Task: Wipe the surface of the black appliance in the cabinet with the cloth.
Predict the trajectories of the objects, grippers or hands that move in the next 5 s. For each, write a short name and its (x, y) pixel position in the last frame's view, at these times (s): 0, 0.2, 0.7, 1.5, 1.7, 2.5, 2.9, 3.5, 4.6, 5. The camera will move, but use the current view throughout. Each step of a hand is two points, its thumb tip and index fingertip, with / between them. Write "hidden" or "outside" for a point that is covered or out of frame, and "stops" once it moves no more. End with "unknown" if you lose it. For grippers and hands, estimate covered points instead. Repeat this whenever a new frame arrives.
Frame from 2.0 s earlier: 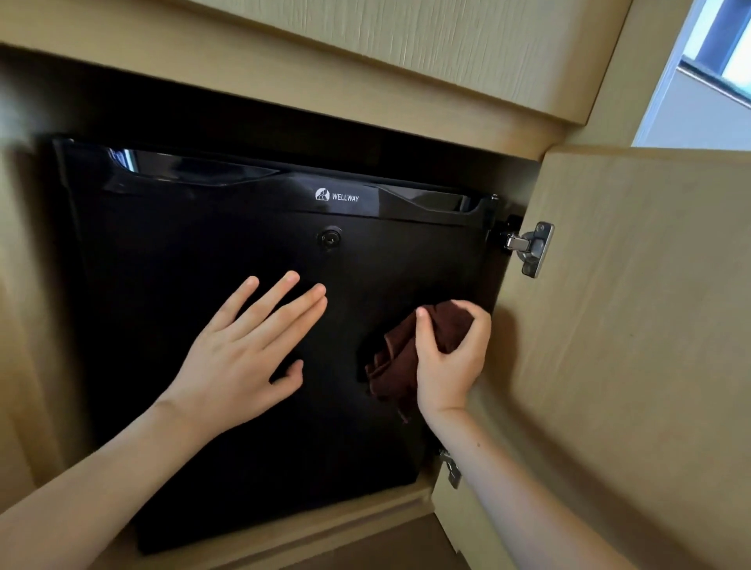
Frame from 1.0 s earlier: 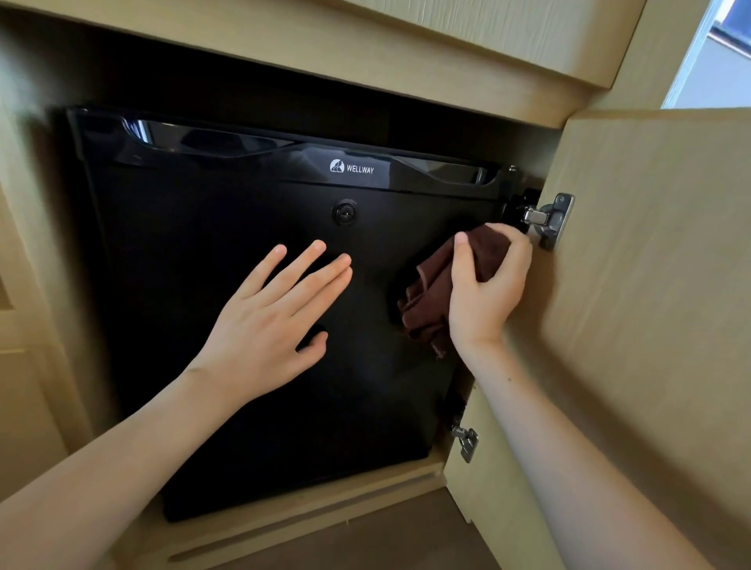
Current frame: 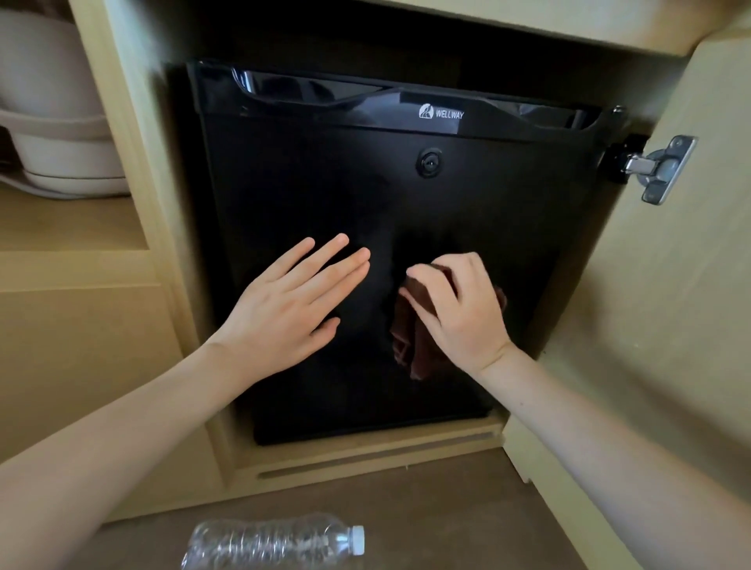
dark brown cloth: (425, 323) (410, 321) (421, 303) (382, 357) (380, 357) (391, 364) (387, 362) (327, 395) (273, 427) (356, 410)
left hand: (333, 306)/(358, 252) (333, 309)/(356, 255) (320, 305)/(345, 250) (318, 313)/(337, 261) (318, 313)/(337, 261) (321, 314)/(338, 261) (318, 313)/(336, 260) (315, 317)/(341, 270) (294, 339)/(336, 299) (310, 342)/(350, 304)
right hand: (412, 279)/(418, 263) (401, 286)/(413, 268) (429, 256)/(452, 236) (416, 326)/(442, 330) (415, 327)/(439, 329) (403, 361)/(460, 362) (355, 356)/(450, 350) (308, 380)/(378, 367) (244, 413)/(321, 404) (337, 396)/(401, 383)

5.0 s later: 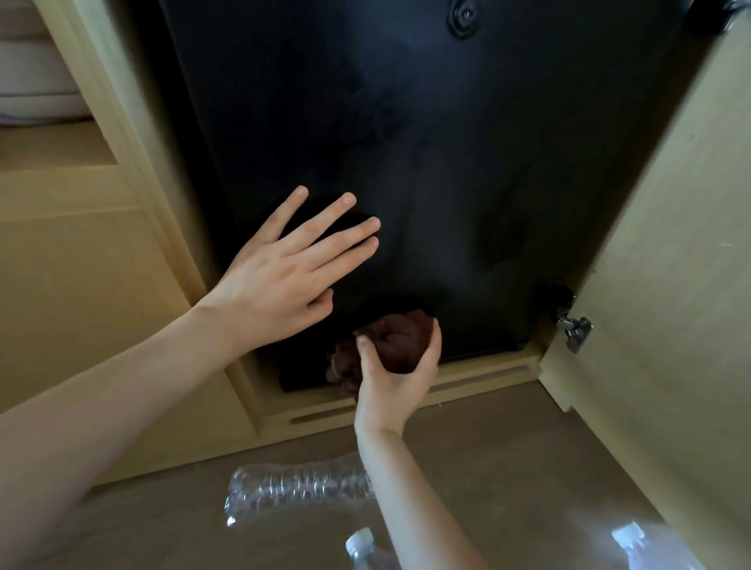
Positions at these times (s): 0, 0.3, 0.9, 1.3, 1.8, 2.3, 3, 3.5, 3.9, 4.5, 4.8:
dark brown cloth: (385, 349) (423, 328) (459, 284) (460, 336) (475, 344) (502, 333) (517, 331) (483, 332) (447, 283) (379, 286) (379, 325)
left hand: (328, 276)/(371, 227) (347, 274)/(389, 223) (369, 272)/(407, 220) (387, 272)/(423, 216) (403, 273)/(441, 217) (422, 268)/(460, 215) (427, 269)/(469, 214) (394, 273)/(434, 218) (346, 281)/(381, 228) (318, 255)/(319, 159) (316, 258)/(318, 160)
right hand: (363, 336)/(432, 318) (395, 325)/(461, 292) (432, 291)/(499, 241) (437, 339)/(492, 300) (454, 344)/(505, 310) (481, 326)/(534, 297) (502, 320)/(550, 294) (463, 324)/(516, 293) (424, 289)/(486, 243) (356, 299)/(401, 245) (357, 333)/(404, 284)

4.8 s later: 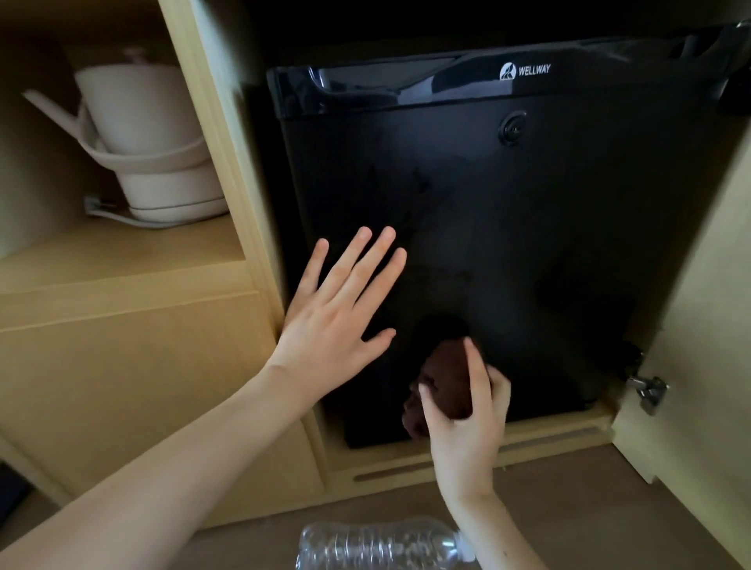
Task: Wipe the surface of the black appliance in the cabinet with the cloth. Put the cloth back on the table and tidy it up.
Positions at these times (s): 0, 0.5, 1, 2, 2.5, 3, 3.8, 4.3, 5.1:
dark brown cloth: (444, 383) (407, 414) (381, 425) (565, 397) (425, 384) (468, 414) hidden hidden hidden
left hand: (385, 321)/(391, 242) (383, 319)/(391, 242) (385, 319)/(394, 242) (392, 318)/(390, 240) (383, 320)/(392, 243) (387, 314)/(394, 262) unknown
right hand: (421, 391)/(466, 344) (392, 423)/(425, 380) (362, 431)/(392, 388) (544, 400)/(590, 368) (408, 384)/(450, 348) (455, 401)/(504, 371) unknown

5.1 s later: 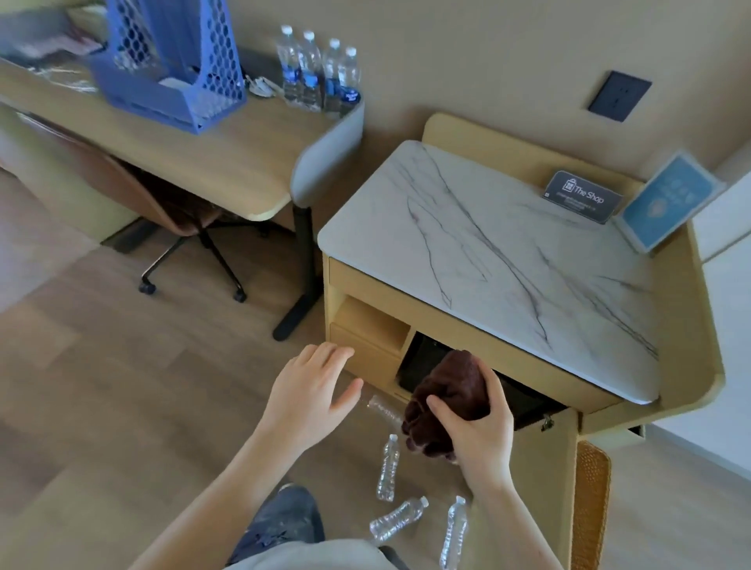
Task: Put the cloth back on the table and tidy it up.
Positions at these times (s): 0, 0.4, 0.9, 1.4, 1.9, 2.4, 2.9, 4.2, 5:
dark brown cloth: (447, 401) (291, 302) (228, 222) (266, 123) (278, 123) (266, 137) (267, 138) (263, 131) (278, 140)
left hand: (358, 379)/(350, 358) (198, 308)/(191, 294) (133, 240)/(129, 240) (203, 115)/(198, 110) (240, 110)/(240, 107) (246, 113)/(250, 115) (260, 123)/(267, 120) (263, 117)/(269, 118) (259, 143)/(270, 133)
right hand: (429, 401)/(470, 357) (274, 305)/(305, 260) (215, 226)/(232, 186) (254, 119)/(277, 97) (270, 113)/(295, 104) (257, 132)/(272, 121) (272, 126)/(282, 130) (273, 124)/(274, 119) (268, 146)/(281, 136)

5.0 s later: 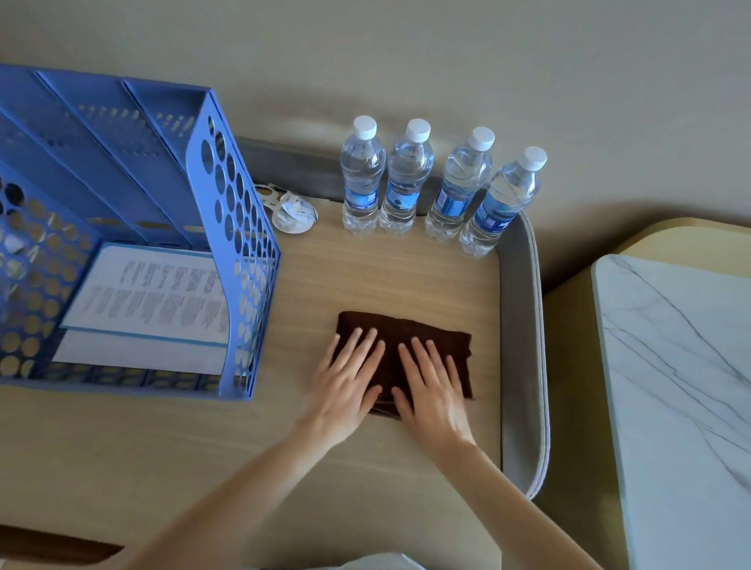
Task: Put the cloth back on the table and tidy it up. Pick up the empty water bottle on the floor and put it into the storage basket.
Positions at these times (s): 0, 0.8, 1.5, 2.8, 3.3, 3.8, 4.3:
dark brown cloth: (402, 358) (412, 278) (412, 288) (412, 288) (412, 288) hidden hidden
left hand: (377, 386)/(378, 346) (394, 304)/(391, 263) (440, 425)/(427, 392) outside outside outside outside
right hand: (395, 387)/(403, 348) (405, 308)/(412, 272) (454, 445)/(465, 404) outside outside outside outside

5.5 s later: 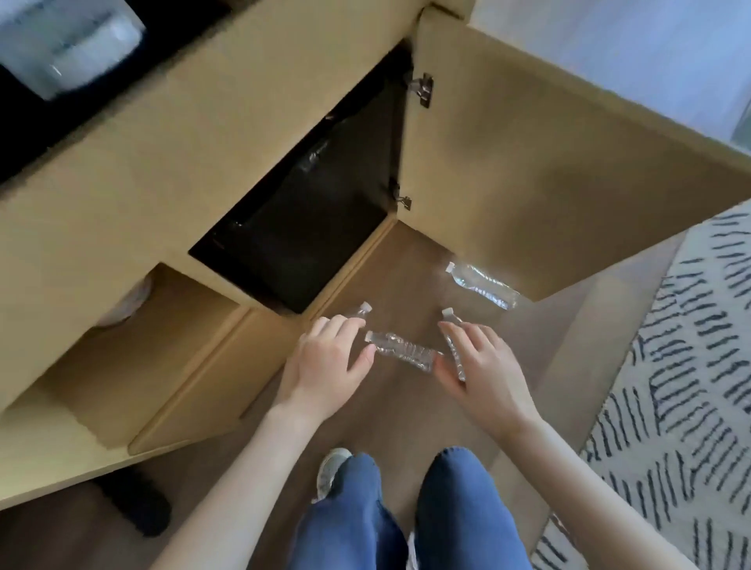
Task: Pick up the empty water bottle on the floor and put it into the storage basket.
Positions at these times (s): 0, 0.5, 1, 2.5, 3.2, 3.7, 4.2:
empty clear plastic bottle: (353, 320) (353, 320) (339, 331) hidden hidden hidden hidden
left hand: (368, 346)/(360, 330) (366, 356)/(362, 344) (356, 342)/(343, 313) unknown
right hand: (439, 351)/(446, 331) (411, 356)/(415, 340) (392, 359)/(397, 330) unknown

